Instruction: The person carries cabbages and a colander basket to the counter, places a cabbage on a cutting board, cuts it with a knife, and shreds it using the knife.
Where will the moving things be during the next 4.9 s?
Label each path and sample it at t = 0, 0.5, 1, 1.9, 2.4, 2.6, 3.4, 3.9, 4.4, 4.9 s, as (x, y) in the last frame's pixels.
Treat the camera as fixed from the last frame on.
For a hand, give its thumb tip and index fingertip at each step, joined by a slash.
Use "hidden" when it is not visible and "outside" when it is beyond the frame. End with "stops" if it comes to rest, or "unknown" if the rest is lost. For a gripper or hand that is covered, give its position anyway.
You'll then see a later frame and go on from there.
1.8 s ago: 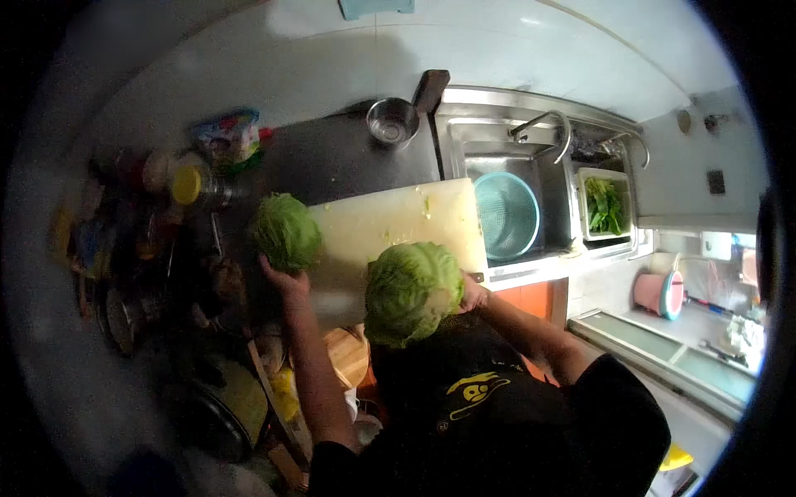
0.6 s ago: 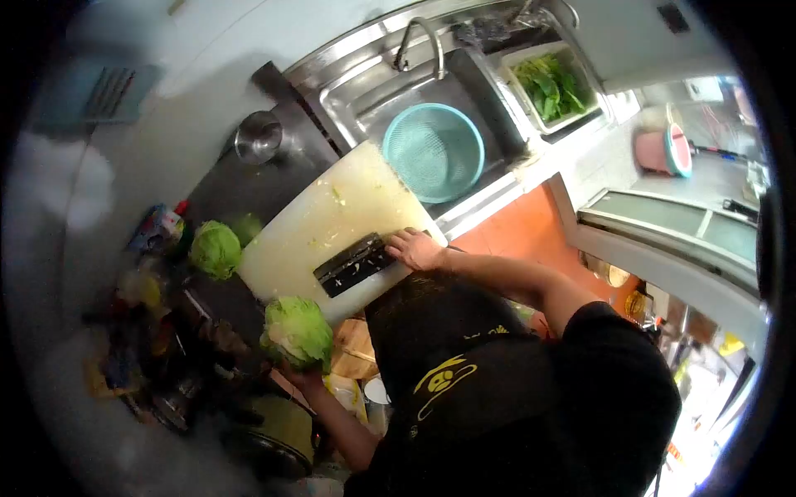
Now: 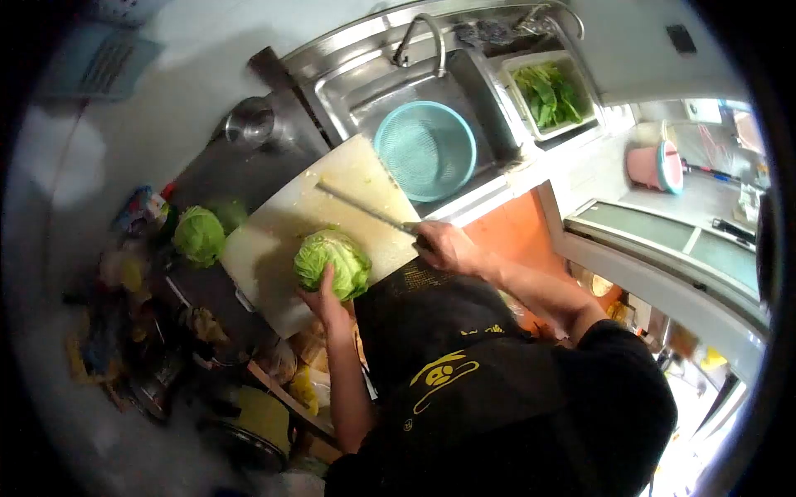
large green cabbage: (332, 263) (334, 253) (333, 247) (320, 260) (280, 279) (281, 247) (296, 242) stops
cleaver with wooden handle: (364, 207) (388, 225) (356, 209) (349, 202) (336, 244) (361, 254) (322, 258) stops
large outer cabbage leaves: hidden hidden hidden hidden hidden hidden hidden hidden (317, 268) (330, 300)
left hand: (326, 269)/(299, 274) (334, 255)/(297, 258) (329, 247)/(296, 246) (306, 265)/(295, 259) (298, 298)/(253, 280) (307, 265)/(267, 248) (316, 279)/(294, 277) (275, 276)/(264, 258) (276, 290)/(274, 284) (305, 278)/(266, 247)
right hand: (421, 250)/(410, 229) (420, 273)/(416, 256) (396, 251)/(406, 252) (364, 225)/(368, 233) (390, 254)/(394, 248) (421, 262)/(420, 241) (325, 262)/(327, 228) (309, 239)/(307, 222) (340, 287)/(331, 278) (347, 320)/(335, 315)

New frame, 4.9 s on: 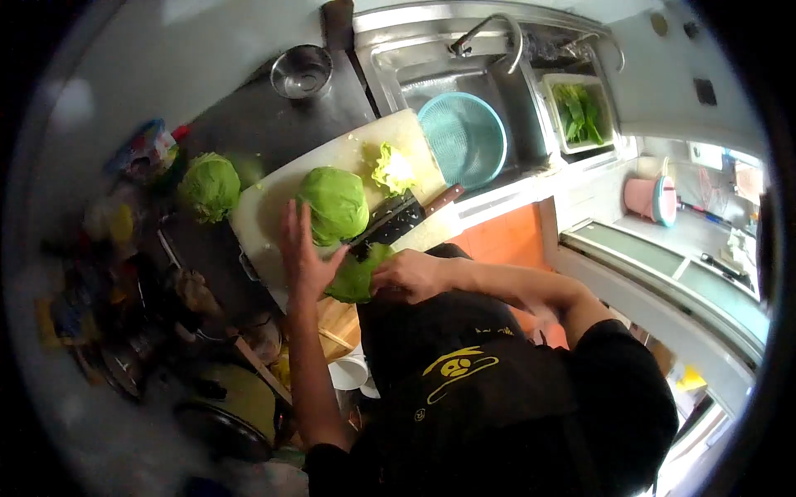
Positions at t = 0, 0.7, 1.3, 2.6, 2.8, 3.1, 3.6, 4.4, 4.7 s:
large green cabbage: (332, 205) (337, 187) (331, 199) (286, 269) (284, 270) (279, 281) (292, 267) (347, 218) (376, 195)
cleaver with wooden handle: (392, 224) (392, 224) (392, 224) (405, 220) (396, 222) (387, 222) (411, 206) (430, 187) (432, 194)
cabbage stem end: (393, 168) (393, 168) (366, 149) (264, 134) stops
large outer cabbage leaves: (357, 275) (264, 140) (265, 149) stops
left hand: (342, 244)/(307, 202) (353, 223)/(305, 191) (356, 221)/(298, 191) (261, 290)/(277, 263) (267, 293)/(274, 275) (263, 304)/(249, 293) (268, 268)/(267, 264) (346, 234)/(320, 212) (384, 212)/(343, 184)
right hand: (390, 295)/(376, 288) (272, 200)/(262, 182) (361, 171)/(369, 124) (425, 214)/(422, 193) (430, 230)/(423, 197) (432, 230)/(416, 207) (451, 222)/(432, 188) (474, 240)/(468, 222) (461, 248)/(465, 246)

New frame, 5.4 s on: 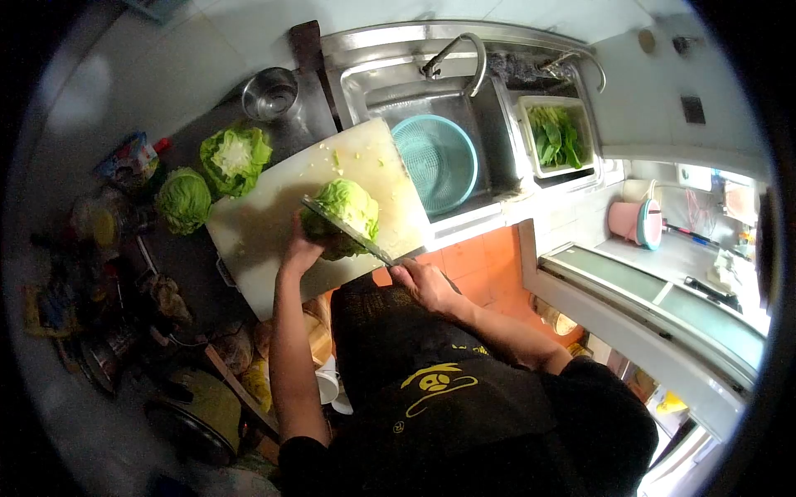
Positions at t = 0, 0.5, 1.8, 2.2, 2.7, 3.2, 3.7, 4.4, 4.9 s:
large green cabbage: (341, 217) (343, 219) (366, 180) stops
cleaver with wooden handle: (346, 229) (342, 223) (325, 223) (345, 241) (344, 254) (309, 247) (341, 253) (330, 263) (316, 249)
cabbage half: hidden hidden (306, 267) (297, 248) (296, 246) (298, 239) (295, 230) stops
left hand: (334, 236)/(306, 204) (336, 243)/(310, 211) (295, 257)/(274, 258) (280, 242)/(282, 240) (272, 240)/(274, 240) (262, 241)/(274, 241) (265, 242)/(273, 241) (267, 242)/(266, 242) (275, 244)/(270, 241)
right hand: (394, 269)/(401, 278) (383, 257)/(392, 271) (362, 247)/(370, 262) (395, 271)/(407, 307) (396, 278)/(410, 312) (350, 269)/(359, 290) (392, 285)/(395, 286) (382, 288)/(394, 288) (360, 273)/(373, 278)

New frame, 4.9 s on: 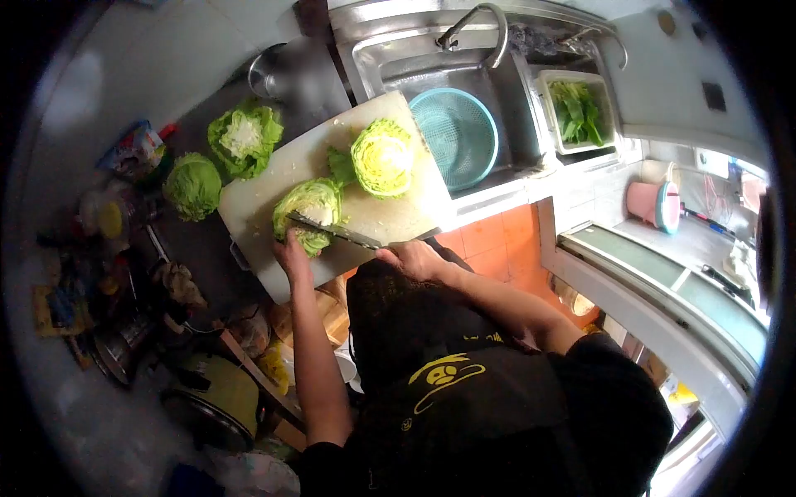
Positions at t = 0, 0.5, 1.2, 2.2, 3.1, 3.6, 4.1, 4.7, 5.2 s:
large green cabbage: (383, 158) (383, 158) (383, 158) (380, 158) (368, 165) (355, 179) (353, 184) (346, 182) (320, 192)
cleaver with wooden handle: (333, 230) (331, 217) (379, 196) (450, 172) (402, 194) (388, 185) (395, 216) (376, 204) (410, 188)
cabbage half: (307, 214) (270, 261) (295, 262) stops
left hand: (290, 226)/(285, 222) (255, 246)/(239, 250) (327, 223)/(320, 203) (371, 174)/(352, 161) (344, 166)/(334, 155) (329, 182)/(322, 178) (335, 188)/(318, 188) (317, 194)/(313, 188) (329, 202)/(304, 189)
right hand: (380, 254)/(393, 258) (384, 238)/(401, 246) (428, 237)/(430, 246) (490, 225)/(487, 254) (442, 232)/(444, 259) (434, 220)/(431, 246) (446, 254)/(446, 259) (425, 233)/(430, 237) (453, 226)/(452, 238)

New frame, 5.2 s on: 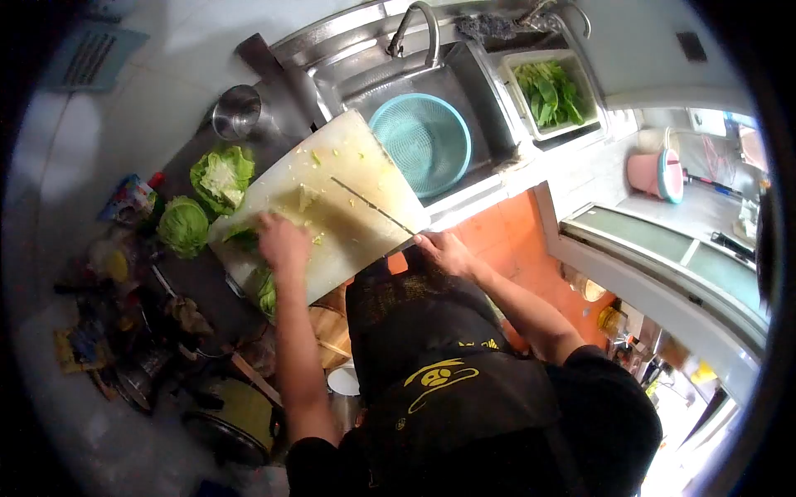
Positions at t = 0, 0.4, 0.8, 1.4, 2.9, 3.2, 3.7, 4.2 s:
large green cabbage: (284, 222) (293, 229) (293, 229) (293, 229) (330, 202) (334, 202) (345, 196) (349, 200)
cleaver with wooden handle: (371, 205) (390, 196) (398, 195) (387, 198) (321, 205) (327, 205) (398, 195) (379, 202)
small cabbage leaf: (240, 234) (240, 234) (240, 234) (211, 204) hidden hidden hidden hidden
left hand: (298, 229)/(275, 220) (335, 210)/(320, 195) (267, 184)/(255, 180) (229, 210)/(208, 204) (330, 234)/(309, 211) (324, 244)/(293, 207) (354, 228)/(330, 180) (365, 225)/(331, 189)
right hand: (415, 237)/(422, 247) (435, 233)/(441, 244) (438, 236)/(442, 249) (426, 234)/(434, 248) (359, 237)/(372, 248) (372, 239)/(375, 248) (435, 241)/(436, 263) (421, 237)/(425, 249)

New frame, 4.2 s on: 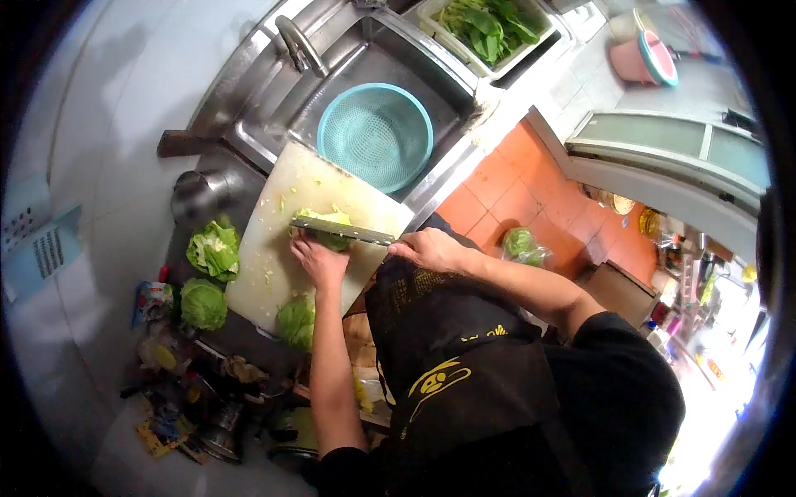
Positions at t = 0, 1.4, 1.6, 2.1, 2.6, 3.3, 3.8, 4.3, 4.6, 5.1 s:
cleaver with wooden handle: (341, 230) (317, 213) (328, 214) (339, 228) (338, 215) (333, 212) (326, 203) (334, 218) (325, 203) (324, 210)
left hand: (349, 244)/(301, 227) (349, 245)/(298, 224) (349, 251)/(298, 225) (342, 254)/(320, 235) (345, 251)/(322, 228) (345, 246)/(326, 220) stops
right hand: (391, 249)/(406, 253) (362, 228)/(383, 243) (379, 234)/(394, 242) (387, 249)/(404, 257) (388, 238)/(398, 244) (382, 243)/(396, 252) (367, 229)/(375, 236) (378, 244)/(393, 253) (368, 228)/(378, 235) (365, 233)/(379, 239)

